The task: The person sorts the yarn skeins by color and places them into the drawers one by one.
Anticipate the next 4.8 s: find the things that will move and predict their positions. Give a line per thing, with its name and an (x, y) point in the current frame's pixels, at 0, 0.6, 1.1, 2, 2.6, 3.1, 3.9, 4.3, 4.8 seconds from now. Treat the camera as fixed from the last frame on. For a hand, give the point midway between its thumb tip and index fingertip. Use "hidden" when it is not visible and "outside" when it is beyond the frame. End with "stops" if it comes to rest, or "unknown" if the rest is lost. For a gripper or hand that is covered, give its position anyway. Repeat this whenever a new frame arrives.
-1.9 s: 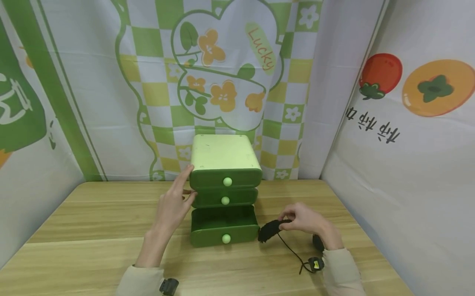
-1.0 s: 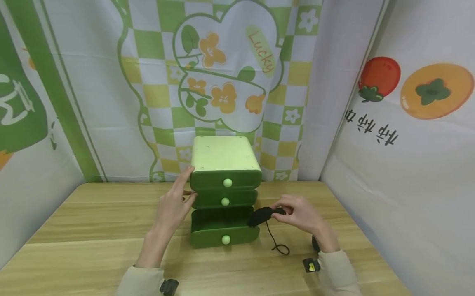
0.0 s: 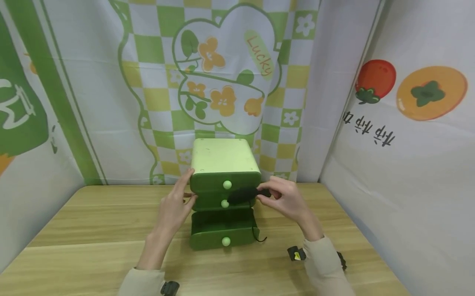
black yarn skein with loose strand: (248, 195) (236, 170) (233, 156) (230, 165) (226, 184) (224, 195) (221, 213) (219, 217) (219, 224)
right hand: (251, 194) (240, 172) (236, 158) (235, 167) (229, 185) (227, 195) (224, 211) (223, 216) (219, 222)

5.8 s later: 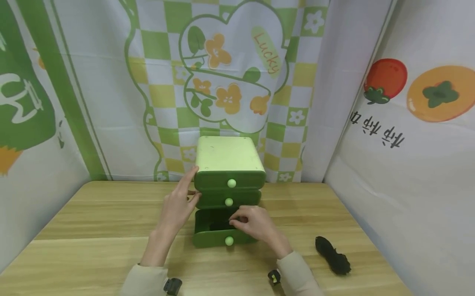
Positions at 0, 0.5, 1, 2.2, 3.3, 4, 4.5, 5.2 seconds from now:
black yarn skein: (332, 255) (332, 255) (332, 255) (332, 255) (333, 257) (311, 243) (290, 229) (267, 220)
right hand: (224, 220) (238, 216) (261, 215) (305, 231) (317, 246) (299, 231) (280, 219) (259, 213)

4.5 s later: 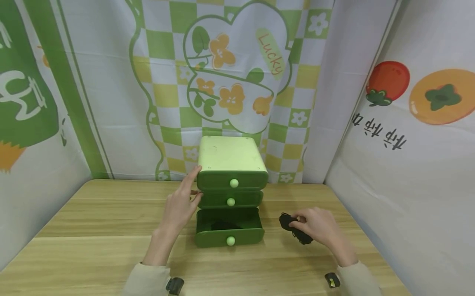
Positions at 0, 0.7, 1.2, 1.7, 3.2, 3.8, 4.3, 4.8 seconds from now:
black yarn skein: (295, 229) (273, 219) (255, 216) (245, 218) hidden hidden hidden hidden
right hand: (282, 220) (261, 214) (246, 210) (240, 210) (231, 214) (222, 236) stops

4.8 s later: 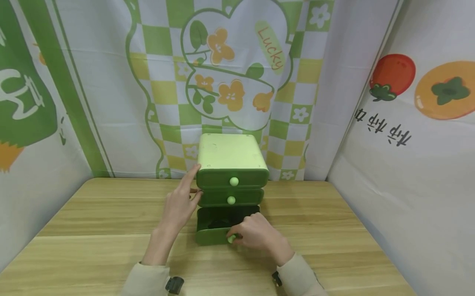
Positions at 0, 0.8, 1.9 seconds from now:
green drawer with round knob: (230, 229) (230, 221) (230, 214)
right hand: (224, 238) (223, 225) (222, 216)

